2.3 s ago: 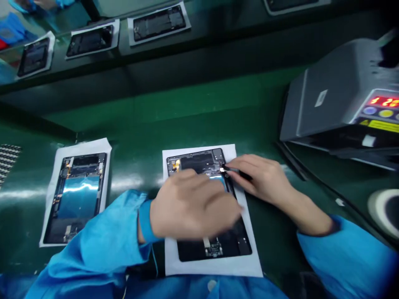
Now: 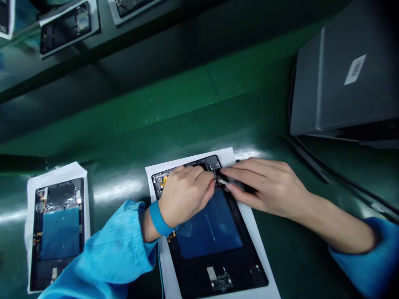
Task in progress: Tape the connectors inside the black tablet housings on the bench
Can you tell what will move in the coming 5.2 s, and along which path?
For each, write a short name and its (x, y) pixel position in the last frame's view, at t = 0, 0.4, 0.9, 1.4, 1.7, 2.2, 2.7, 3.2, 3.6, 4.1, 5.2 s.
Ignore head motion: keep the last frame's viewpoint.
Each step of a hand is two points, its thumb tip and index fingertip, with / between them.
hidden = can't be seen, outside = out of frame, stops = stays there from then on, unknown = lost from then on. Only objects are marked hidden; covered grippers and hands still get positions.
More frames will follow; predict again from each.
right hand: (229, 181)/(222, 173) (223, 171)/(221, 171) (223, 173)/(221, 174) (219, 177)/(216, 175) (217, 183)/(218, 185) (220, 179)/(213, 176) (222, 176)/(216, 175) (221, 177)/(221, 181) (220, 176)/(218, 176) (222, 177)/(220, 179) (223, 171)/(222, 175)

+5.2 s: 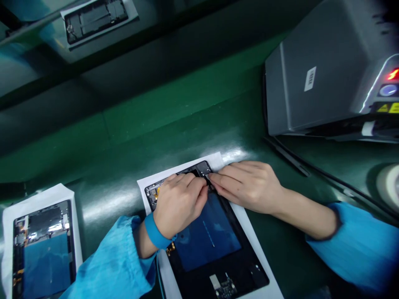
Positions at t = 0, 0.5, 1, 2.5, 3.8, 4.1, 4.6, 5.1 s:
right hand: (216, 178)/(215, 181) (216, 180)/(214, 182) (215, 182)/(212, 183) (218, 194)/(211, 182) (219, 198)/(209, 185) (220, 201)/(210, 190) (218, 197)/(209, 185) (220, 198)/(209, 185)

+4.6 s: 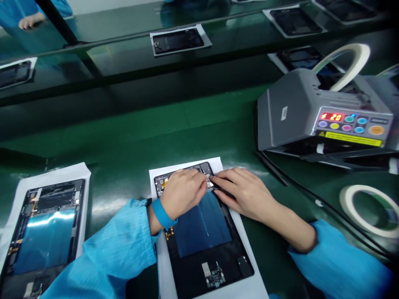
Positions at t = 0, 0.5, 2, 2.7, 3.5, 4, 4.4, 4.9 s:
small white tape strip: hidden hidden hidden outside outside outside (291, 169) (169, 182)
left hand: (205, 182)/(202, 187) (205, 182)/(204, 185) (206, 184)/(203, 186) (208, 174)/(205, 178) (206, 176)/(203, 180) (207, 176)/(204, 180) (194, 195)/(192, 188) (171, 207)/(168, 188)
right hand: (217, 189)/(211, 179) (219, 190)/(211, 180) (218, 189)/(210, 181) (230, 186)/(224, 177) (349, 160)/(367, 151) outside unknown

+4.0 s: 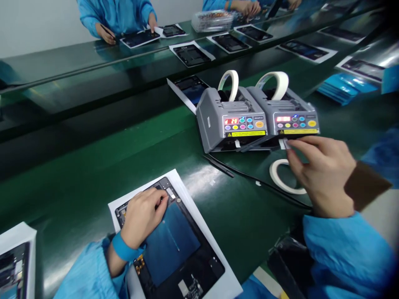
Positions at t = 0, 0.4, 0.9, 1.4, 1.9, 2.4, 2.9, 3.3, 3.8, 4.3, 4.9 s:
black tablet housing on white paper: (193, 89) (193, 89) (193, 89) (193, 89) (193, 89) (193, 89) (193, 89) (193, 89) (165, 103) (148, 118) (141, 161)
small white tape strip: (284, 144) (222, 173) (124, 218) (120, 223) (120, 224) (119, 227) (120, 223) hidden hidden hidden hidden
left hand: (166, 196)/(166, 200) (155, 221)/(154, 214) (138, 240)/(133, 221) (140, 242)/(134, 226) (141, 244)/(134, 226) (141, 243)/(133, 227) (138, 241)/(131, 221) (150, 208)/(139, 208) (187, 126)/(183, 121) (156, 144)/(152, 139) (131, 192)/(132, 195)

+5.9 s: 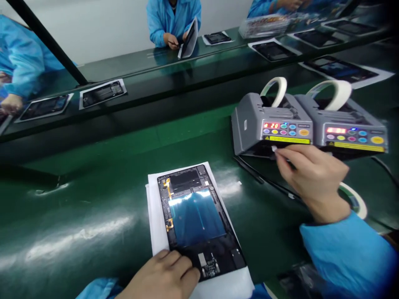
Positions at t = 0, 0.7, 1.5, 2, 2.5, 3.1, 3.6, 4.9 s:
small white tape strip: (274, 149) (211, 177) (210, 179) (209, 184) (209, 183) (210, 182) (209, 185) (207, 190)
right hand: (280, 158)/(276, 154) (216, 177)/(210, 175) (214, 178)/(208, 177) (213, 182)/(208, 179) (213, 181)/(210, 181) (215, 180)/(209, 176) (212, 183)/(208, 178) (211, 191)/(208, 183)

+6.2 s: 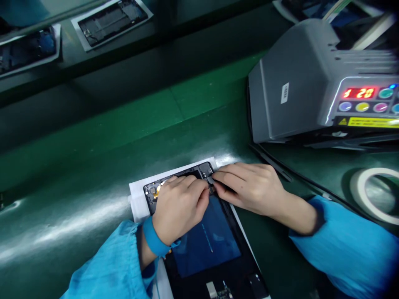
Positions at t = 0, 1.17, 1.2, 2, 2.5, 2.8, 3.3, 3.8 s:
small white tape strip: hidden outside outside outside (153, 215) (148, 198) stops
left hand: (205, 189)/(204, 193) (203, 188)/(202, 192) (204, 187)/(203, 190) (198, 212)/(195, 207) (158, 234)/(157, 206) stops
right hand: (218, 179)/(216, 180) (306, 205)/(309, 193) (332, 197)/(341, 186) outside (165, 211)/(161, 206) (160, 197)/(156, 193) (158, 194)/(157, 191) (156, 196)/(157, 193)

